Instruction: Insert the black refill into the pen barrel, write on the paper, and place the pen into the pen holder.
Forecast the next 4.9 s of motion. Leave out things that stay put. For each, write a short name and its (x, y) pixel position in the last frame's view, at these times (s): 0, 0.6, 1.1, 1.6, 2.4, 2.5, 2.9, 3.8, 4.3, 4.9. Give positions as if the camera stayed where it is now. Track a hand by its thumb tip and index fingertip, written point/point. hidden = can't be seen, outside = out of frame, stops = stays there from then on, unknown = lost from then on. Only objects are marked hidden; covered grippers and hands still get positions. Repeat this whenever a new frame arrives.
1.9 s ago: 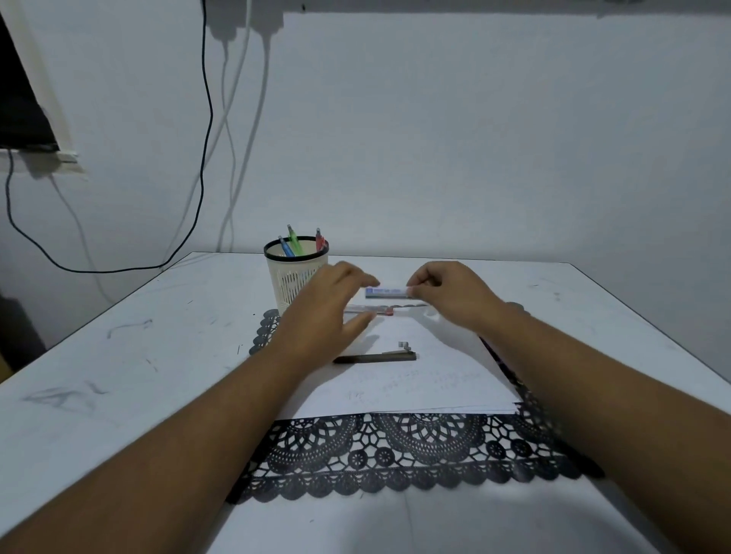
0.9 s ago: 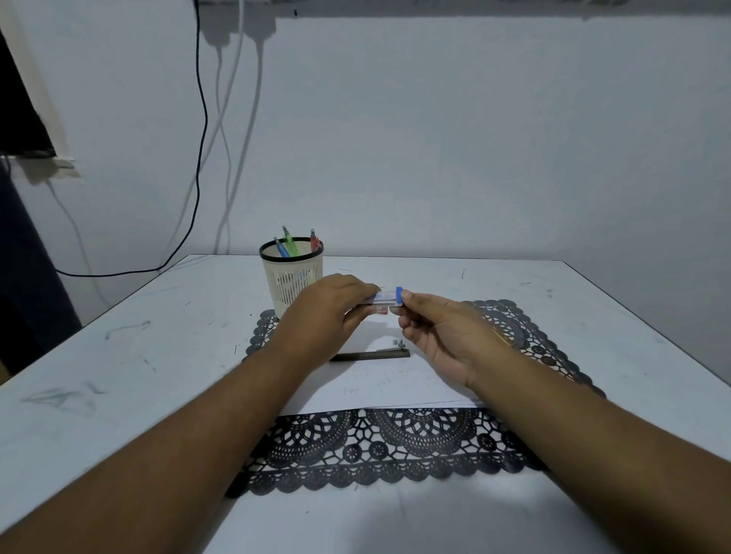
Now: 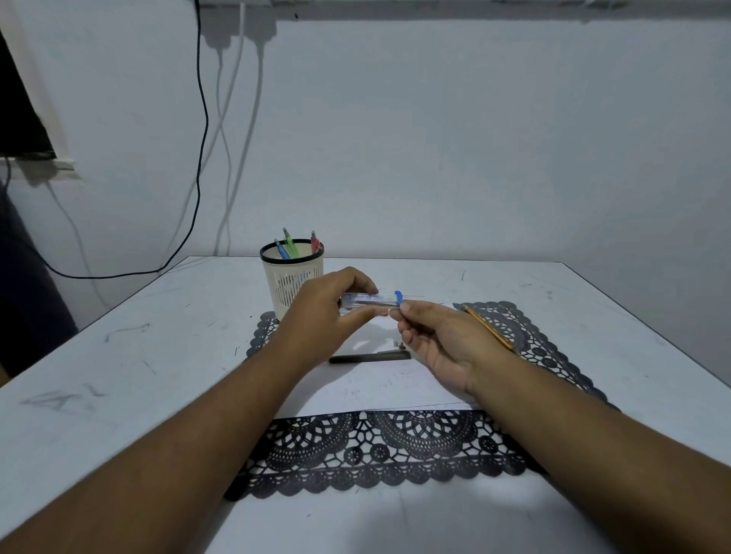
right hand: (401, 311)/(396, 310) (406, 306)/(401, 304) (405, 305)/(403, 302) (410, 300)/(407, 295) (410, 302)/(407, 300) (409, 302)/(407, 299) (407, 298)/(411, 298) (406, 299)/(415, 293) (426, 277)/(428, 277) (428, 287)/(427, 284)

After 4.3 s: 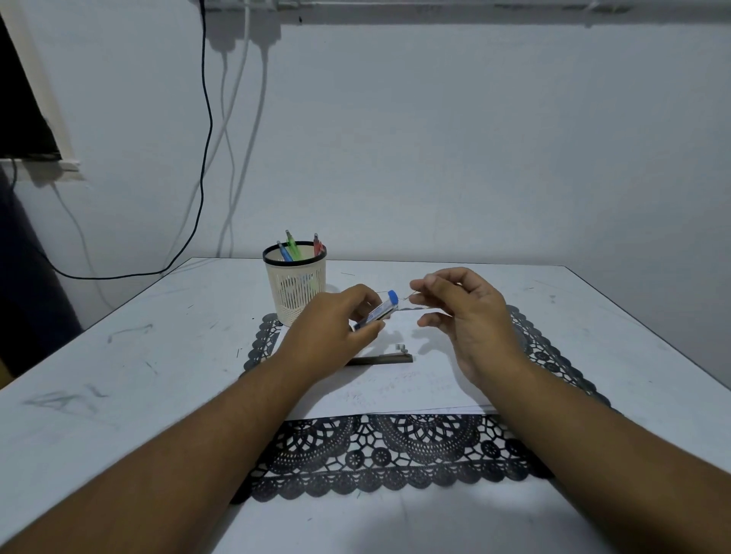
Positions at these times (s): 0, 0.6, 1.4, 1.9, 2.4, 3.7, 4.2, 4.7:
clear refill case with blue cap: (377, 312) (377, 311) (378, 293) (386, 309) (382, 311) (382, 311) hidden hidden
black pen barrel: (372, 360) (372, 360) (372, 360) (372, 360) (380, 360) (375, 324) stops
thin black refill lead: (407, 298) hidden hidden (470, 281) hidden (420, 302) stops
left hand: (379, 322)/(377, 307) (380, 310)/(381, 284) (360, 289)/(367, 291) (365, 303)/(379, 293) (388, 360)/(381, 357) (382, 319)/(382, 326) stops
right hand: (428, 280)/(431, 280) (430, 290)/(429, 287) (428, 300)/(429, 294) (432, 298)/(435, 289) (431, 295)/(435, 292) (424, 292)/(431, 293) stops

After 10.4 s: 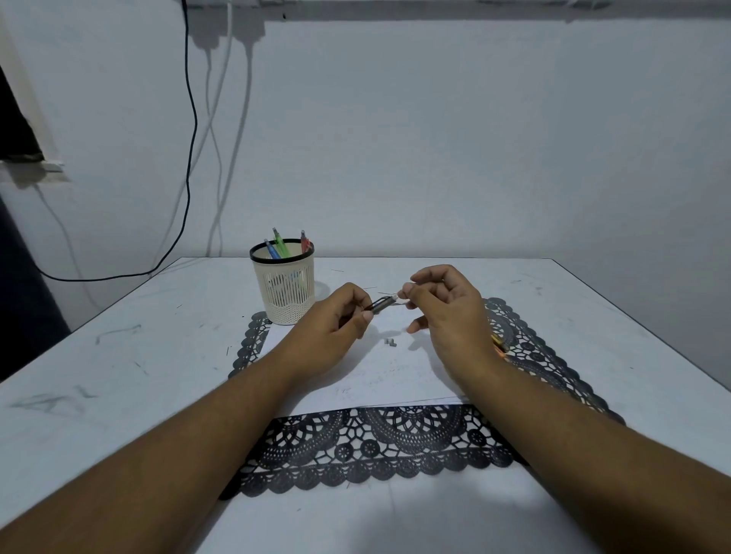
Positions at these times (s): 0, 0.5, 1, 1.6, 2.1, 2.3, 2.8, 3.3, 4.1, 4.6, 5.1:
black pen barrel: (365, 312) (365, 312) (365, 311) (364, 309) (357, 308) (355, 308) (353, 314) (357, 317) (398, 348) (419, 350) (390, 336)
tiny pen end plug: (393, 345) (393, 345) (393, 345) (393, 345) (393, 345) (392, 344) (391, 343) (394, 305) hidden hidden hidden
left hand: (371, 311)/(372, 316) (370, 311)/(371, 315) (371, 311)/(372, 314) (370, 309)/(371, 311) (363, 305)/(362, 308) (361, 305)/(361, 309) (363, 311)/(363, 315) (365, 315)/(365, 320) (424, 358)/(407, 350) (441, 369)/(421, 356) (404, 340)/(393, 349)
right hand: (407, 287)/(413, 282) (406, 288)/(413, 284) (408, 287)/(413, 285) (402, 290)/(386, 292) (397, 324)/(394, 330) (390, 339)/(392, 345) (389, 336)/(391, 344) (404, 306)/(396, 306) (417, 299)/(417, 300) (418, 300)/(417, 302) (419, 302)/(419, 295)

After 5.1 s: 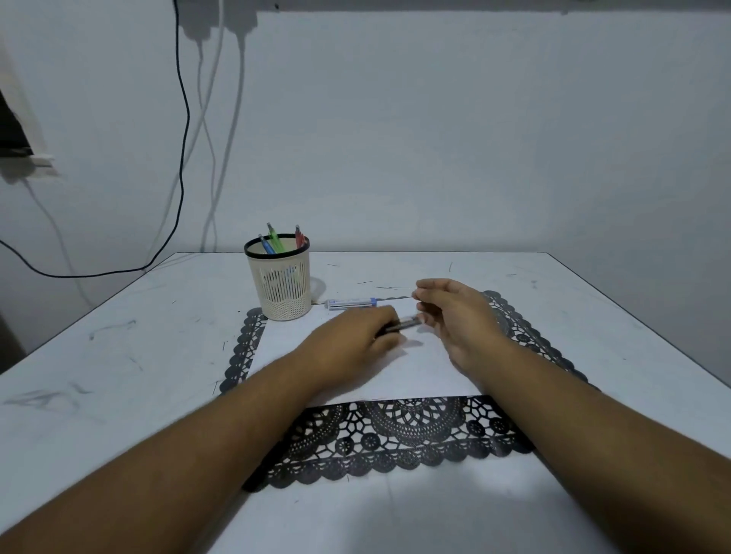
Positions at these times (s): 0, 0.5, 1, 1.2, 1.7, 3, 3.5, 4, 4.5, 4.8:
black pen barrel: (386, 329) (356, 310) (354, 310) (351, 308) (354, 299) (360, 302) (360, 303) (408, 278) (424, 283) (423, 286)
tiny pen end plug: hidden (386, 296) (382, 295) (382, 289) (379, 276) hidden hidden hidden hidden hidden
left hand: (400, 333)/(389, 343) (370, 313)/(367, 322) (368, 312)/(364, 321) (364, 310)/(362, 317) (363, 307)/(375, 305) (367, 298)/(371, 308) (370, 299)/(372, 308) (378, 316)/(377, 324) (384, 324)/(385, 325) (383, 324)/(382, 328)
right hand: (415, 295)/(415, 288) (393, 290)/(390, 293) (391, 291)/(382, 292) (391, 295)/(382, 282) (388, 307)/(380, 299) (402, 283)/(398, 291) (394, 289)/(389, 294) (438, 242)/(427, 242) (455, 246)/(457, 272) (452, 250)/(457, 273)

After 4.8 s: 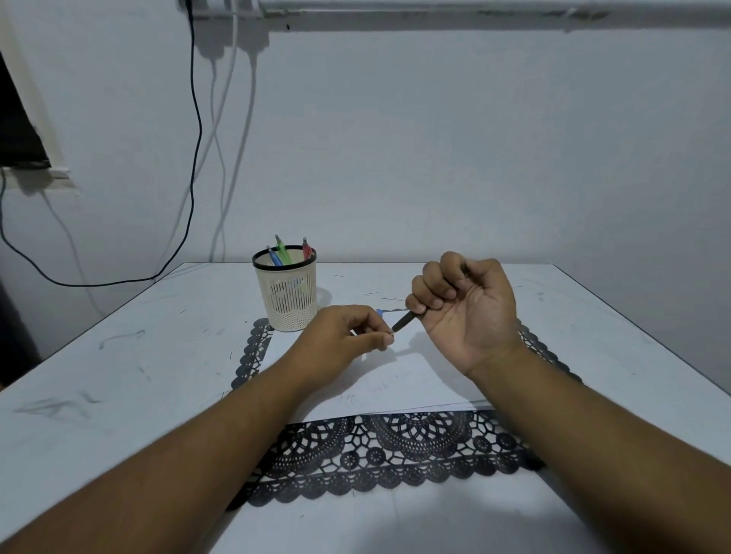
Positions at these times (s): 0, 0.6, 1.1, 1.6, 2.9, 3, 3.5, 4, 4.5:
small silver pen cap: hidden hidden hidden (465, 262) (474, 261) (478, 261) (482, 264) stops
right hand: (459, 264)/(464, 287) (455, 261)/(455, 285) (458, 261)/(459, 287) (458, 261)/(460, 286) (470, 260)/(464, 287) (475, 260)/(467, 285) (481, 261)/(472, 285) (473, 265)/(474, 286) (480, 262)/(475, 285)

